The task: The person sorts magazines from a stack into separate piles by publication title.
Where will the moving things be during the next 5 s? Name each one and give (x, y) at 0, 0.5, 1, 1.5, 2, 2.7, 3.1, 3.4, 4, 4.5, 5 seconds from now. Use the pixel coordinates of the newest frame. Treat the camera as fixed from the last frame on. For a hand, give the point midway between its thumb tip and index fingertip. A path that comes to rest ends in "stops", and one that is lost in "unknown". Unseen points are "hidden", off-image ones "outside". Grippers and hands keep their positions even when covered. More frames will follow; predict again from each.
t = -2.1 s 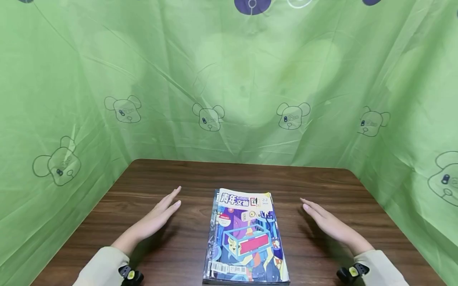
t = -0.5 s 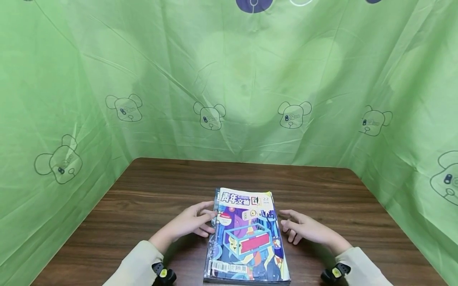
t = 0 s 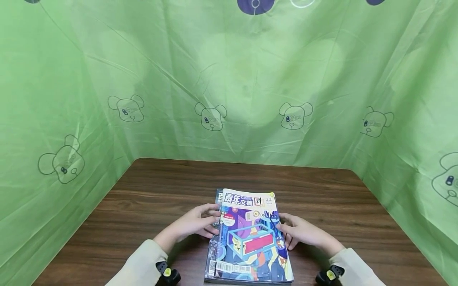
colorful illustrated magazine: (252, 234) (255, 233) (256, 232) (256, 231) (255, 229) (242, 225) (229, 221) (218, 218) (196, 215) (183, 212) (174, 211)
left hand: (217, 213) (221, 216) (224, 217) (226, 218) (226, 217) (213, 211) (200, 208) (190, 205) (169, 202) (155, 200) (144, 200)
right hand: (277, 222) (280, 220) (283, 217) (284, 219) (280, 217) (268, 214) (257, 211) (246, 208) (223, 205) (211, 204) (203, 204)

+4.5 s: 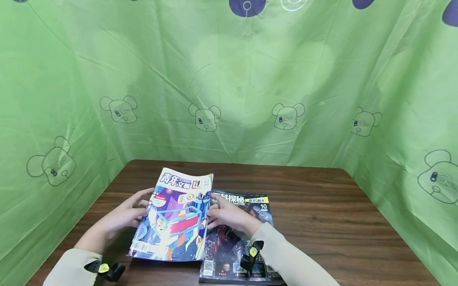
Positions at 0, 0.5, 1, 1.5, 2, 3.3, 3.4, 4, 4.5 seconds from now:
colorful illustrated magazine: (177, 213) (169, 212) (164, 212) (162, 213) (163, 216) stops
left hand: (148, 201) (138, 202) (134, 202) (133, 204) (133, 208) (135, 209) (136, 209) (152, 205) (162, 205)
right hand: (206, 204) (197, 204) (192, 204) (189, 205) (189, 207) (190, 211) (190, 210) (198, 207) (211, 206)

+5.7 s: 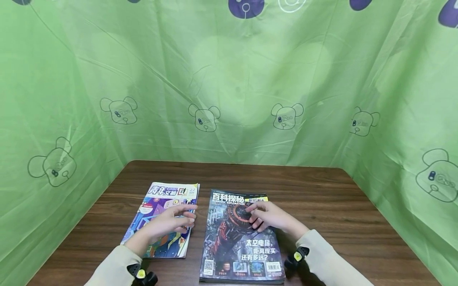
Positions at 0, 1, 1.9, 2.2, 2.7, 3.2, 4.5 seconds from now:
dark science magazine: (240, 235) (240, 235) (241, 233) (241, 232) (242, 232) (243, 231) (255, 224)
left hand: (193, 214) (202, 223) (205, 226) (206, 225) (207, 224) (208, 224) (220, 216)
right hand: (248, 214) (272, 221) (270, 225) (270, 225) (270, 222) (272, 221) (284, 215)

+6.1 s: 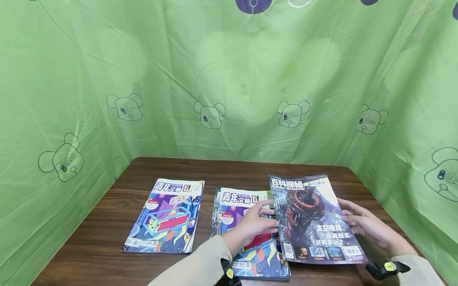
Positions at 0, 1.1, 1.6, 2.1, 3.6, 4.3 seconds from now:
dark science magazine: (312, 218) (327, 222) (326, 224) stops
left hand: (277, 214) (294, 219) (296, 221) (301, 225) (290, 219) (269, 214)

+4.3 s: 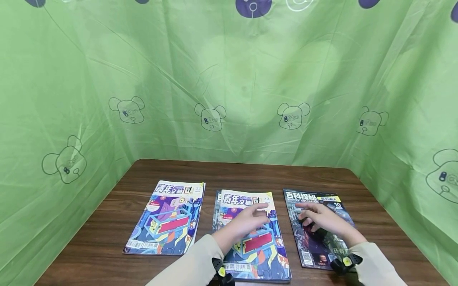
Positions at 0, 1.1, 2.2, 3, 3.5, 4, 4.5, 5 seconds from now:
left hand: (269, 215) (231, 205) (216, 211) (224, 218) (226, 220) stops
right hand: (300, 210) (279, 215) stops

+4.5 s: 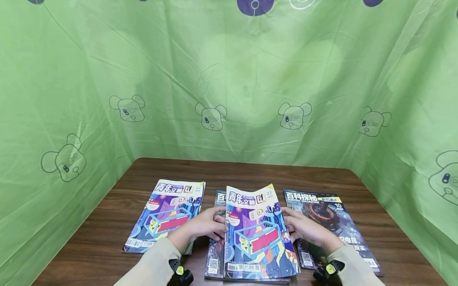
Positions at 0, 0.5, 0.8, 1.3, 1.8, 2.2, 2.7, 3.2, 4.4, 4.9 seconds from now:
colorful illustrated magazine: (258, 232) (257, 232) (256, 231) (253, 230) (246, 227) (239, 227) (225, 225) (210, 222) (181, 215) (173, 214)
left hand: (227, 220) (226, 221) (225, 219) (223, 217) (216, 215) (208, 213) (195, 213) (179, 210) (153, 201) (147, 201)
right hand: (280, 216) (280, 218) (280, 217) (277, 217) (271, 216) (265, 214) (250, 214) (237, 212) (210, 207) (202, 206)

